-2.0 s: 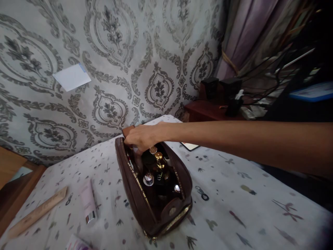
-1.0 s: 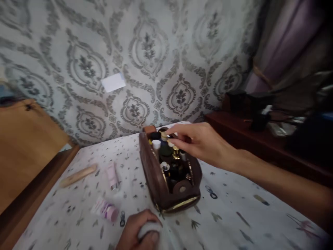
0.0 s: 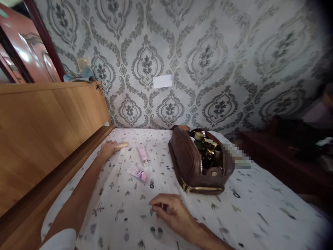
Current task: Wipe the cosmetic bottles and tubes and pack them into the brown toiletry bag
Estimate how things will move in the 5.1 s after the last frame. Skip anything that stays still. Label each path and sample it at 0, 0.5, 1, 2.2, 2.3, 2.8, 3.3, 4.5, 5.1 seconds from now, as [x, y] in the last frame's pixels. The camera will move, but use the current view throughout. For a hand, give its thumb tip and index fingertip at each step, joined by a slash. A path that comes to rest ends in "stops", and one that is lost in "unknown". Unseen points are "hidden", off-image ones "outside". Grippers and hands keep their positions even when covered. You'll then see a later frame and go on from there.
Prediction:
beige cosmetic tube: [119, 146] [126, 153] [140, 158] [158, 181] [158, 186] [163, 185] [162, 183] [160, 186] [156, 172]
white wipe cloth: hidden hidden hidden [145, 154] [147, 157] [151, 165] [148, 167] [167, 187] [175, 193]
left hand: [120, 148]/[117, 146] [130, 154]/[123, 155] [141, 156]/[144, 161] [147, 157]/[148, 153] [151, 159]/[150, 154] [150, 157]/[151, 152] [147, 155]/[148, 156] [169, 190]/[172, 186] [172, 194]/[175, 194]
right hand: [152, 207]/[148, 209] [156, 198]/[153, 199] [161, 191]/[154, 183] [157, 202]/[161, 197] [158, 203]/[160, 197] [165, 197]/[160, 192] [165, 193]/[165, 194] [169, 189]/[160, 192] [169, 196]/[162, 191]

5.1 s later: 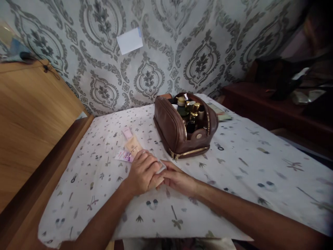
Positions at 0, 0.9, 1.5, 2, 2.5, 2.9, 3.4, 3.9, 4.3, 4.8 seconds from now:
beige cosmetic tube: [138, 153] [147, 160] [146, 158] [144, 147] [158, 150] [173, 158] [173, 159] [171, 154] [172, 153] [167, 149]
white wipe cloth: [161, 167] [136, 153] [139, 162] [147, 172] [143, 164] [140, 157] [139, 157] [136, 164] [138, 159] [148, 157]
left hand: [157, 170]/[162, 168] [132, 141]/[130, 136] [139, 143]/[145, 146] [148, 161]/[145, 155] unknown
right hand: [155, 173]/[149, 169] [153, 172]/[144, 158] [154, 172]/[143, 157] [156, 166]/[153, 159] [159, 171]/[156, 153] [166, 170]/[161, 157] [166, 171]/[162, 151] [159, 161]/[159, 147] [158, 162]/[159, 148] [156, 164]/[157, 153]

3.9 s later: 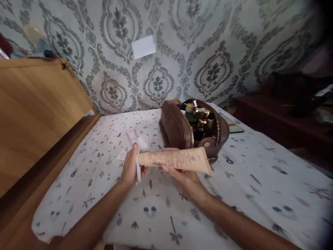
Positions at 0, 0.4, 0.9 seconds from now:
white wipe cloth: [138, 165] [140, 160] [151, 159]
left hand: [139, 141]/[145, 162] [142, 145]/[142, 158] [151, 154]/[153, 162]

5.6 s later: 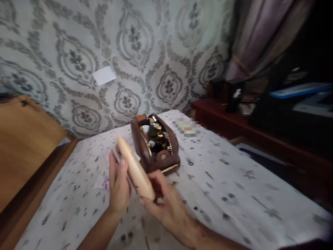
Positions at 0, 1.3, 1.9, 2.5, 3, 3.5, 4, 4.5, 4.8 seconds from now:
beige cosmetic tube: [135, 170] [152, 133] [142, 135] [141, 139] [144, 142] [144, 142] hidden hidden hidden
white and purple tube with pink cap: [102, 183] [102, 183] [102, 183] [102, 183] [102, 183] [102, 183] [102, 183] [93, 196] [89, 193]
white wipe cloth: hidden hidden hidden [131, 152] [132, 151] [134, 165] [88, 179] [102, 185] [97, 185]
right hand: [139, 201]/[142, 186] [153, 141]/[157, 131] [141, 141]/[143, 137] [137, 140]/[140, 140] [160, 130]/[164, 139] [175, 154]/[185, 172] [129, 194]/[133, 193] [106, 194]/[107, 186] [108, 187]/[107, 183]

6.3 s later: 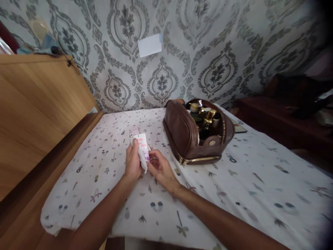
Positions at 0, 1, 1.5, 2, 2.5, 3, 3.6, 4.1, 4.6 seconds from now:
white and purple tube with pink cap: [143, 148] [157, 148] [145, 151] [155, 160] [155, 160] [153, 159] [154, 163] [152, 162] [150, 159]
white wipe cloth: [141, 156] [147, 159] [136, 155] [145, 152] [153, 148] [153, 152] [152, 147] [148, 151] [146, 149]
left hand: [137, 137]/[144, 144] [148, 141]/[148, 150] [139, 144]/[134, 147] unknown
right hand: [144, 162]/[146, 157] [163, 141]/[160, 151] [151, 161]/[147, 159] [160, 159]/[155, 160] [155, 159]/[159, 162] [153, 161]/[157, 164] [157, 158]/[162, 157] [157, 154]/[160, 153] [157, 157]/[159, 155]

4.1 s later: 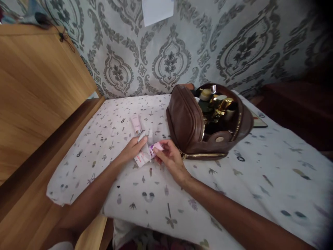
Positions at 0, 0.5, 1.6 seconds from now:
white wipe cloth: [145, 142] [142, 140] [143, 134]
right hand: [153, 147]/[158, 145] [152, 150]/[156, 147] [151, 156]/[153, 155]

